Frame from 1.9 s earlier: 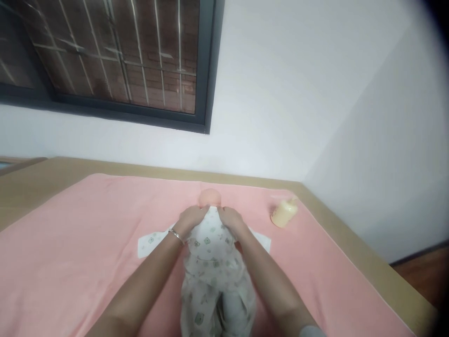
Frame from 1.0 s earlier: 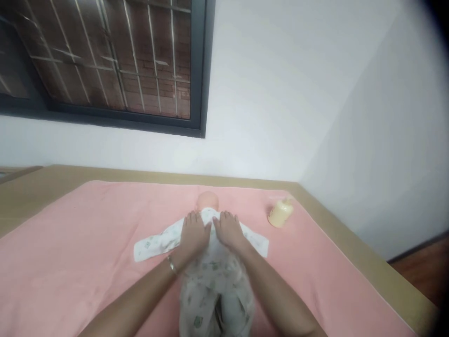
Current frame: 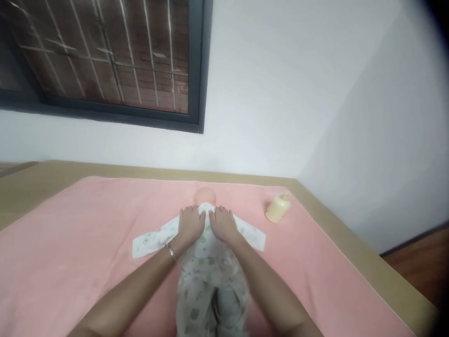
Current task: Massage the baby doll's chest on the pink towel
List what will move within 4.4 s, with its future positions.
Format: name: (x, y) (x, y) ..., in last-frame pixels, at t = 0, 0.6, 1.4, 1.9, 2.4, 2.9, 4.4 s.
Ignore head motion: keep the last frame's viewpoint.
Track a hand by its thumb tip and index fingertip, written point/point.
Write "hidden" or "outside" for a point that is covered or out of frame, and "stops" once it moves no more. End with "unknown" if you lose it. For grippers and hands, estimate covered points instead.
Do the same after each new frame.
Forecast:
left hand: (203, 213)/(199, 212) (204, 216)/(198, 212) (207, 227)/(202, 213) (211, 236)/(204, 220) (206, 221)/(198, 216) (206, 205)/(199, 215) (200, 208)/(196, 214)

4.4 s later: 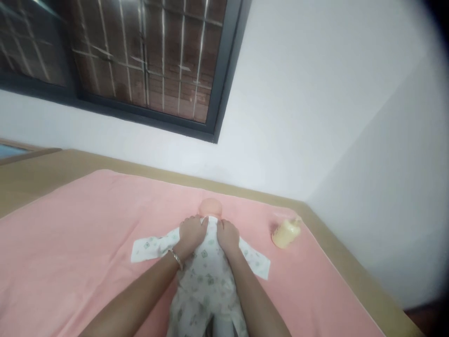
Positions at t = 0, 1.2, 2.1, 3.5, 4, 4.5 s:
left hand: (206, 218)/(201, 223) (221, 295)/(227, 284) (220, 289)/(229, 281) (264, 257)/(267, 267) (283, 208)/(291, 215) (284, 208)/(297, 215)
right hand: (220, 220)/(219, 227) (201, 241)/(195, 224) (201, 237)/(198, 220) (279, 234)/(286, 216) (286, 198)/(285, 203) (287, 206)/(282, 210)

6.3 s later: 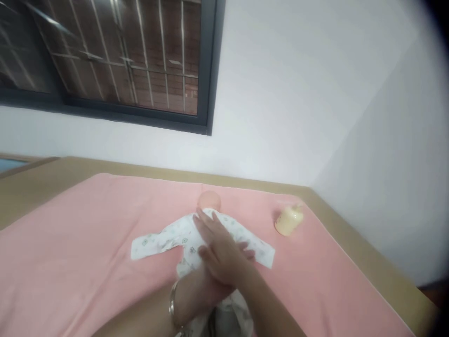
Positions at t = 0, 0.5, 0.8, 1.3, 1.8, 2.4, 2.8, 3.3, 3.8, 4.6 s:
baby doll in white patterned onesie: (209, 255) (209, 255) (209, 255) (209, 255) (199, 253) (200, 256) (200, 259) (199, 263) (201, 260) (203, 259)
right hand: (193, 252)/(192, 219) (183, 280)/(184, 233) unknown

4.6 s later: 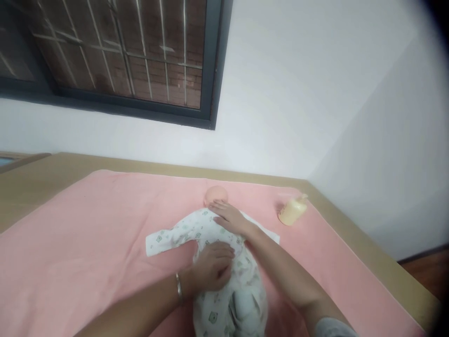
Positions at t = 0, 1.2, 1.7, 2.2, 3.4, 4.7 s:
left hand: (229, 268)/(233, 273) (232, 266)/(234, 273) (216, 215)/(213, 209) (222, 227)/(212, 213) (219, 216)/(208, 213) (218, 205)/(212, 216)
right hand: (214, 220)/(208, 210) (219, 222)/(215, 208) (231, 214)/(228, 209) (229, 210)/(228, 210) (230, 209)/(229, 214) (224, 217)/(227, 215)

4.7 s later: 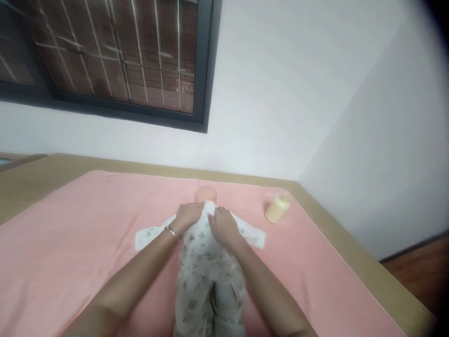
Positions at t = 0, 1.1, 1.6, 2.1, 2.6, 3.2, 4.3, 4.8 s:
left hand: (205, 203)/(200, 213) (206, 203)/(199, 212) (207, 203)/(198, 212) (205, 203)/(198, 211) (206, 208)/(200, 212) (211, 209)/(203, 213) (211, 209)/(205, 212) (207, 213)/(205, 209)
right hand: (210, 214)/(214, 212) (211, 204)/(214, 212) (210, 204)/(214, 212) (208, 211)/(214, 211) (213, 209)/(215, 211) (216, 207)/(218, 213) (213, 204)/(215, 212) (213, 209)/(214, 212)

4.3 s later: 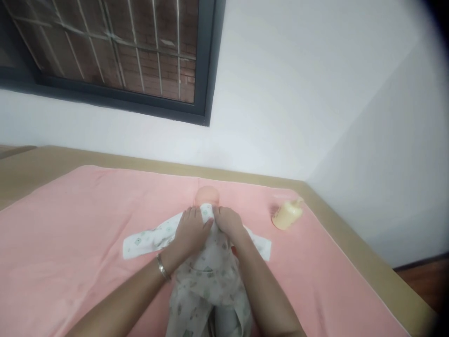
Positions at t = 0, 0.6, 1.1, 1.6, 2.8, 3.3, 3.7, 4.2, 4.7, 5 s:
left hand: (211, 215)/(205, 217) (207, 219)/(205, 213) (206, 216)/(203, 212) (208, 207)/(200, 214) (207, 210)/(199, 215) (204, 208)/(197, 216) (212, 216)/(204, 215) (216, 224)/(207, 217) (216, 219)/(205, 218) (206, 212)/(200, 215)

